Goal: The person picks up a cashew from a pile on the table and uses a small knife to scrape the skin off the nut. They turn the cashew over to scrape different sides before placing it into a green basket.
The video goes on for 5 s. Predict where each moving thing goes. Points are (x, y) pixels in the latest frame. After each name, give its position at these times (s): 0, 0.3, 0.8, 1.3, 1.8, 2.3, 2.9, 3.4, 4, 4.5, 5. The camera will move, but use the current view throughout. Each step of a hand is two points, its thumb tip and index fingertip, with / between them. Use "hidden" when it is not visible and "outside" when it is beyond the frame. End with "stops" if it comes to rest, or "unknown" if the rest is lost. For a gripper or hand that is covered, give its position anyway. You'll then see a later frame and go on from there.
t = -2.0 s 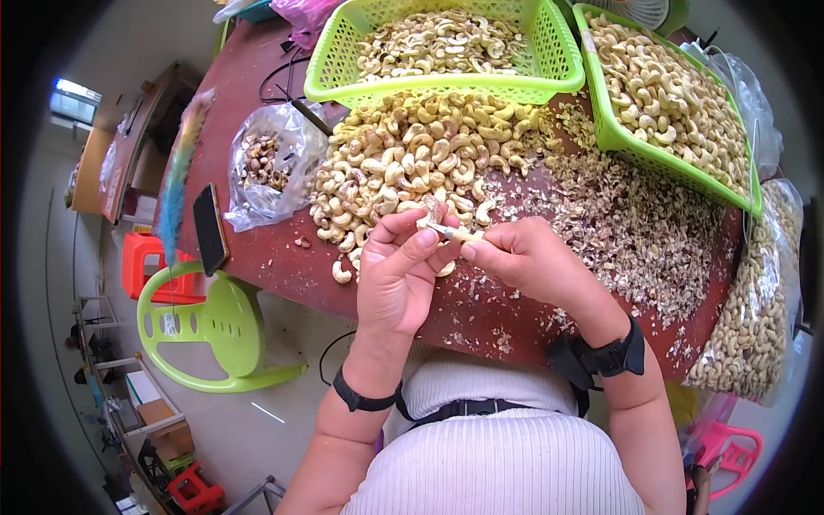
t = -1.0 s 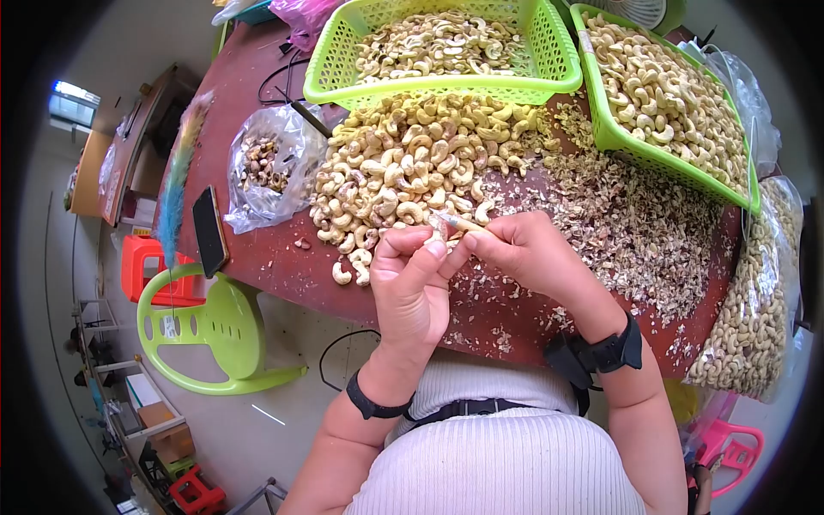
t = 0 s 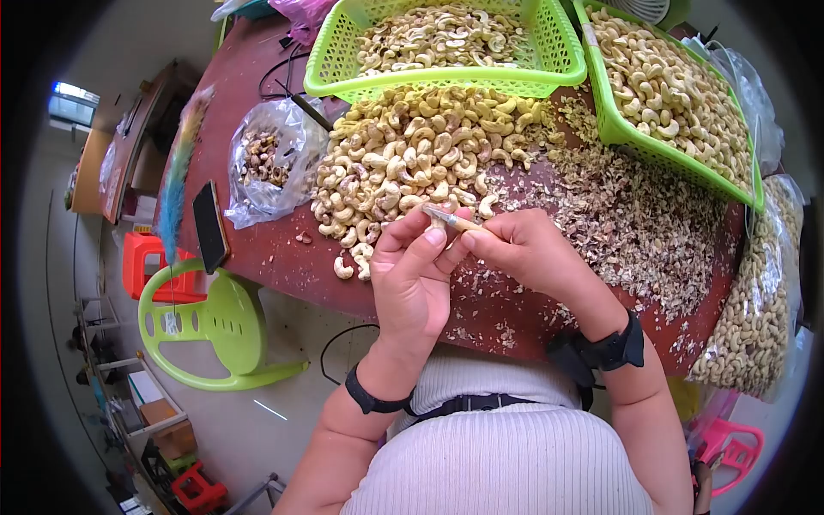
cashew nut: (436, 221) (429, 201) (433, 215) (439, 197) (434, 212) (440, 226) (440, 212) (435, 211) (437, 216) (441, 206) (448, 218)
left hand: (434, 231)/(424, 207) (426, 220)/(420, 194) (427, 229)/(424, 204) (436, 213)/(432, 188) (428, 221)/(427, 204) (431, 233)/(430, 213) (423, 224)/(427, 198) (422, 226)/(425, 202) (423, 225)/(432, 202) (426, 219)/(434, 196) (438, 224)/(437, 204)

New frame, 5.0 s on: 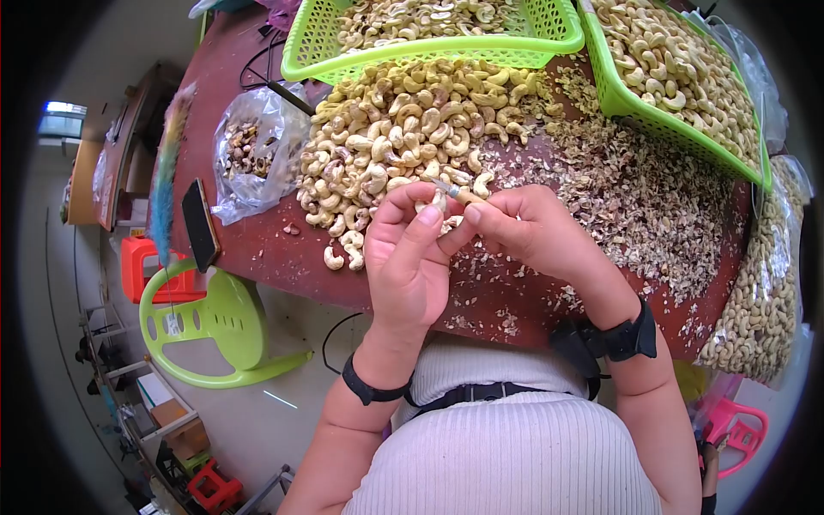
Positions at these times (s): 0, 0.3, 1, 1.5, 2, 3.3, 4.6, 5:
small wooden-handled knife: (461, 194) (457, 200) (476, 181) (460, 198) (454, 203) (454, 198) (402, 215) (372, 246)
cashew nut: (438, 201) (430, 193) (434, 197) (430, 183) (423, 180) (420, 178) (337, 216) (305, 254)
left hand: (426, 208)/(424, 186) (421, 204)/(418, 181) (425, 212)/(421, 190) (422, 204)/(416, 183) (414, 202)/(410, 186) (420, 200)/(410, 170) (348, 238)/(333, 211) (313, 270)/(300, 248)
right hand: (469, 211)/(489, 247) (465, 216)/(490, 252) (483, 197)/(507, 238) (469, 217)/(490, 248) (461, 221)/(491, 254) (465, 217)/(488, 251) (403, 229)/(424, 256) (369, 257)/(395, 281)

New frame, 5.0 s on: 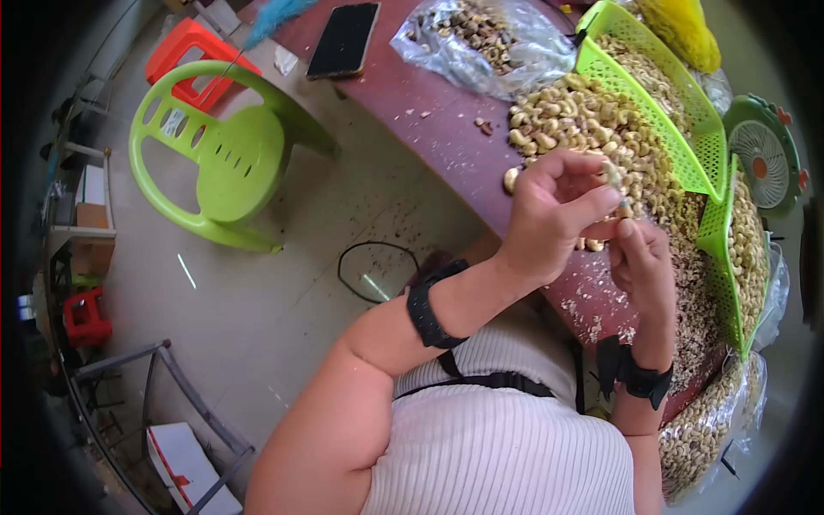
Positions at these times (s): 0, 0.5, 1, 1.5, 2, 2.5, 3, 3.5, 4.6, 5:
small wooden-handled knife: (624, 212) (604, 210) (615, 195) (630, 196) (641, 210) (640, 207) (635, 212) (636, 213) (642, 214) (646, 210)
cashew nut: (610, 175) (602, 177) (615, 157) (631, 174) (644, 177) (643, 187) (642, 185) (644, 186) (647, 196) (649, 195)
left hand: (611, 192)/(600, 166) (601, 198)/(594, 167) (612, 175)/(611, 150) (628, 188)/(627, 159) (647, 189)/(636, 165) (643, 195)/(639, 167) (642, 200)/(639, 168) (640, 202)/(643, 170) (643, 210)/(647, 181) (644, 206)/(649, 180)
right hand: (622, 217)/(607, 246) (606, 224)/(596, 254) (618, 211)/(611, 248) (632, 209)/(622, 240) (645, 226)/(640, 261) (643, 223)/(637, 257) (640, 225)/(633, 258) (640, 228)/(633, 258) (647, 231)/(636, 261) (650, 227)/(634, 253)

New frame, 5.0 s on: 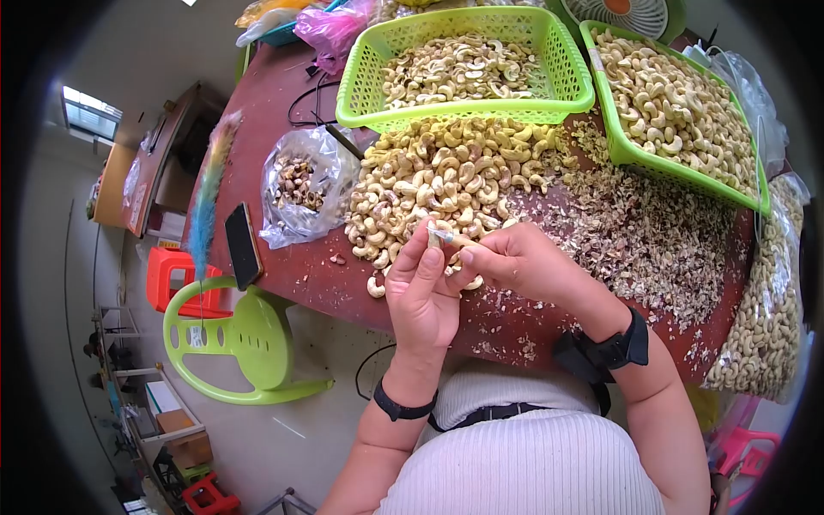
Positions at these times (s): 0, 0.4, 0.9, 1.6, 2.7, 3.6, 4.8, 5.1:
small wooden-handled knife: (456, 239) (454, 242) (458, 236) (460, 239) (510, 237) (510, 233) (499, 240) (499, 242)
cashew nut: (433, 236) (430, 227) (435, 233) (442, 235) (484, 229) (478, 231) (470, 225) (475, 223)
left hand: (432, 253)/(425, 222) (428, 245)/(423, 215) (435, 249)/(428, 223) (436, 252)/(433, 227) (489, 250)/(467, 205) (479, 250)/(462, 214) (471, 242)/(463, 210) (477, 243)/(465, 209)
right hand: (463, 256)/(479, 281) (459, 259)/(478, 279) (464, 250)/(481, 275) (469, 251)/(480, 275) (519, 252)/(536, 279) (517, 250)/(531, 275) (507, 255)/(527, 281) (508, 257)/(523, 285)

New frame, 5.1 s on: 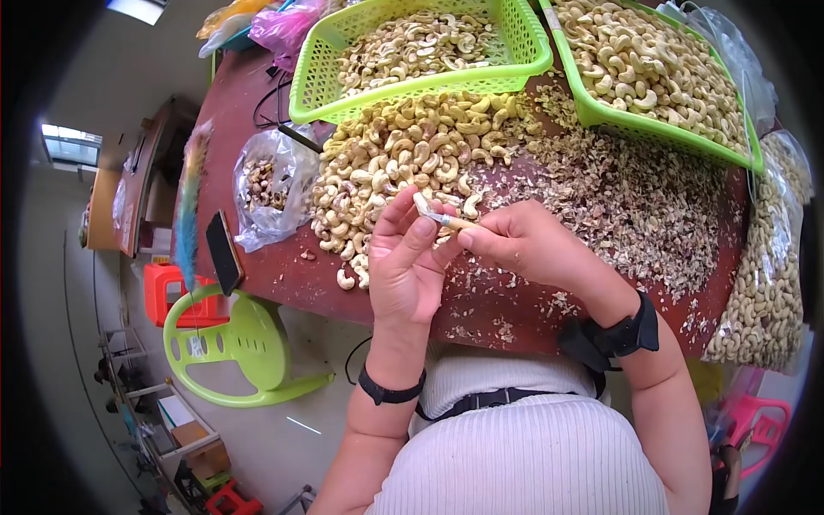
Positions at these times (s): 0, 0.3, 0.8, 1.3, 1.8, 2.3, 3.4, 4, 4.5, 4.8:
left hand: (427, 226)/(412, 191) (427, 230)/(410, 194) (420, 223)/(422, 193) (414, 222)/(419, 197) (417, 228)/(415, 204) (411, 232)/(413, 208) (416, 232)/(410, 211) (419, 231)/(412, 208) (420, 220)/(421, 201) (422, 231)/(416, 213)
right hand: (462, 237)/(485, 264) (461, 229)/(483, 256) (462, 231)/(487, 259) (457, 236)/(481, 260) (459, 230)/(476, 254) (454, 242)/(468, 262) (456, 234)/(468, 260) (458, 240)/(479, 261) (458, 237)/(477, 261) (453, 237)/(469, 260)

